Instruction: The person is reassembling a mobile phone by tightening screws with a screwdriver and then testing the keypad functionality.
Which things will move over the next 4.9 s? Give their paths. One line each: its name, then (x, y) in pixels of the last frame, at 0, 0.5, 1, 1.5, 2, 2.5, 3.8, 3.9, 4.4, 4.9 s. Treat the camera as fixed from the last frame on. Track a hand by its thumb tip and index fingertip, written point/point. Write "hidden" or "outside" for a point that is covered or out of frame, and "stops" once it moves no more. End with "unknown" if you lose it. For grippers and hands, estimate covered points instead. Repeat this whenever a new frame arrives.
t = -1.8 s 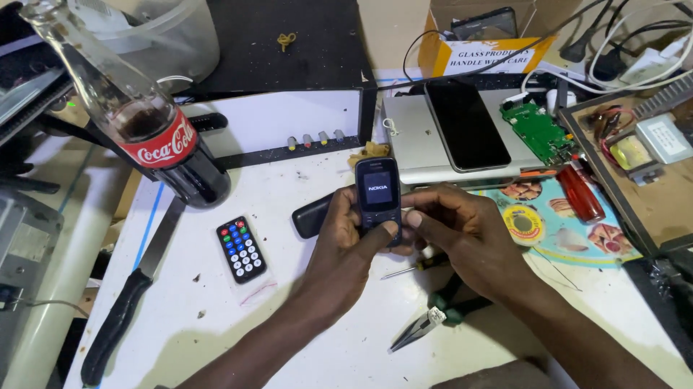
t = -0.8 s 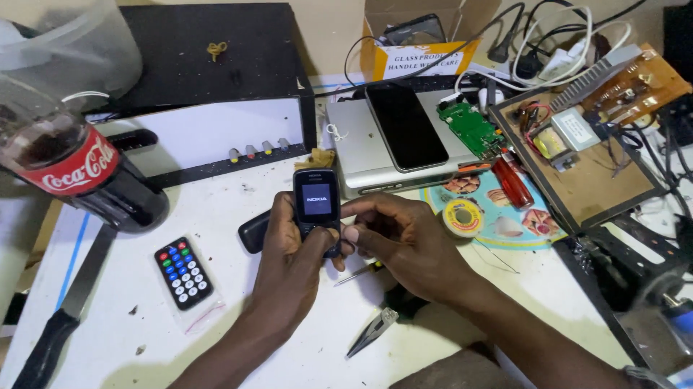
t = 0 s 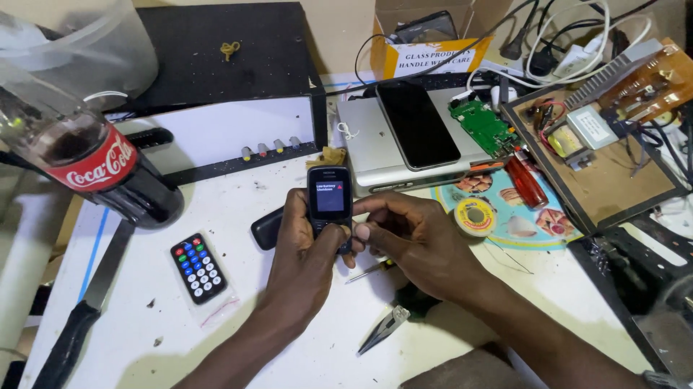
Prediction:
black Nokia keypad phone: (330, 207) (334, 203) (345, 206) (346, 207) (353, 211) (364, 219) (384, 194) (375, 188) (351, 194) (344, 192)
black phone back cover: (270, 229) (270, 229) (270, 229) (270, 229) (270, 229) (270, 229) (292, 203) (293, 200) (312, 207) (314, 202)
left hand: (345, 225)/(336, 209) (351, 222)/(343, 204) (339, 218)/(353, 193) (340, 220)/(353, 200) (347, 223)/(360, 200) (362, 234)/(368, 199) (290, 207)/(294, 200) (307, 209)/(297, 194) (304, 196)/(334, 175) (324, 214)/(336, 177)
right hand: (357, 230)/(350, 214) (361, 227)/(351, 209) (367, 211)/(360, 201) (368, 213)/(363, 204) (368, 213)/(359, 214) (372, 207)/(375, 217) (390, 183)/(386, 191) (372, 207)/(374, 185) (357, 211)/(348, 182) (356, 218)/(359, 180)

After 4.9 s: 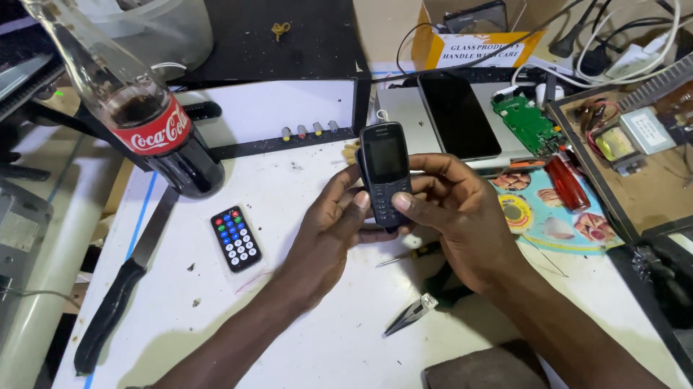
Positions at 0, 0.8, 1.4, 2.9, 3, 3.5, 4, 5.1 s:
black Nokia keypad phone: (387, 175) (372, 184) (365, 206) (405, 237) (395, 217) (389, 185) (384, 186) (383, 196)
small remote with coloured buttons: (235, 238) (235, 238) (235, 238) (235, 238) (235, 238) (235, 238) (235, 238) (258, 235)
left hand: (367, 195)/(378, 161) (359, 197)/(360, 166) (383, 215)/(386, 188) (391, 225)/(409, 234) (381, 215)/(397, 222) (390, 228)/(390, 208) (379, 221)/(383, 210) (270, 248)/(254, 194)
right hand: (397, 202)/(401, 165) (389, 203)/(402, 202) (379, 232)/(399, 210) (410, 188)/(397, 196) (402, 196)/(391, 197) (391, 214)/(394, 198) (387, 238)/(389, 204) (383, 221)/(410, 219)

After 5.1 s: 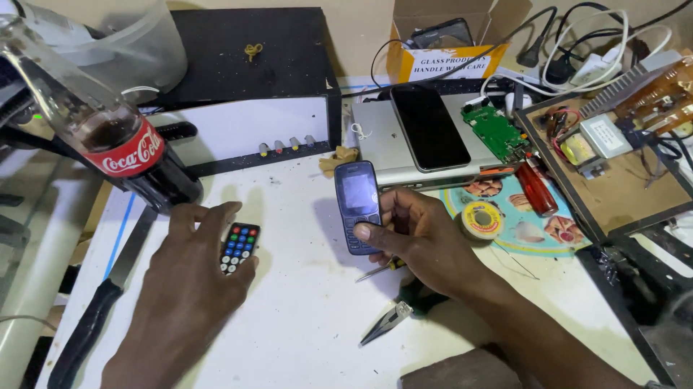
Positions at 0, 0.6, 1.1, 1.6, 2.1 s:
black Nokia keypad phone: (358, 207) (366, 194) (307, 227) (230, 6) hidden
small remote with coloured buttons: (238, 250) (285, 232) (308, 230) (240, 18) hidden
left hand: (251, 262)/(234, 210) (280, 219)/(278, 217) (304, 211)/(304, 208) (230, 3)/outside outside
right hand: (359, 231)/(386, 229) (368, 221)/(368, 208) (349, 257)/(341, 225) (358, 248)/(347, 234) (362, 244)/(355, 235)

